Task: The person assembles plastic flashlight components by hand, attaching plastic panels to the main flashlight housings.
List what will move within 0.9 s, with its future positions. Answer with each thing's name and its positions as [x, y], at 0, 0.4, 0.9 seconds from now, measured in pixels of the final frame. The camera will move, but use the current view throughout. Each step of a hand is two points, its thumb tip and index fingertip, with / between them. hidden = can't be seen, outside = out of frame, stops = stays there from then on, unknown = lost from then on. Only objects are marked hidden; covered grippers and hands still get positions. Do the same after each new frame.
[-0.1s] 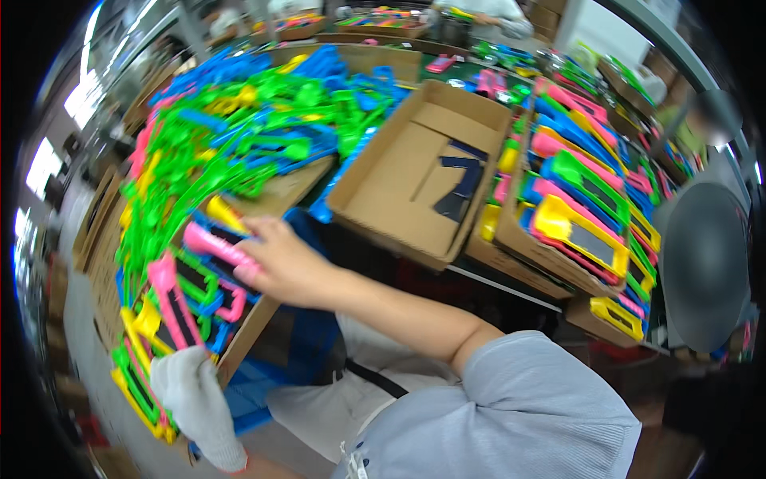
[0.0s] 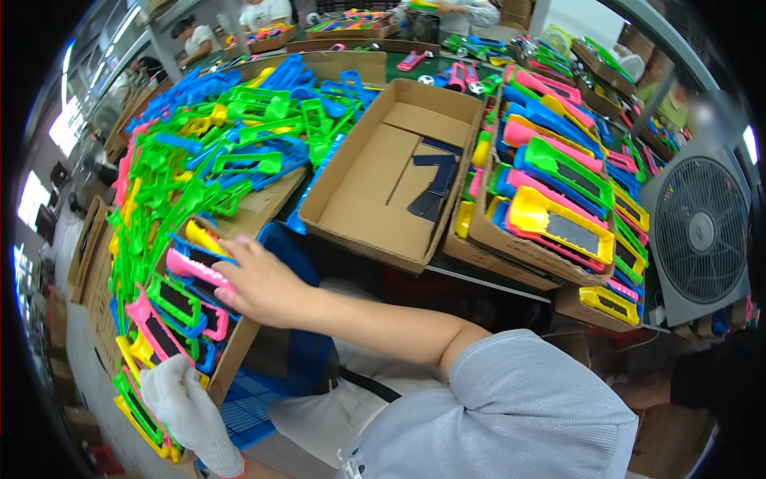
cardboard box of colorful flashlight housings: [182, 329] [182, 329] [193, 351]
left hand: [185, 374]/[179, 367] [125, 400]/[109, 394] [129, 417]/[131, 400]
right hand: [221, 297]/[218, 266] [287, 273]/[290, 247] [262, 301]/[256, 302]

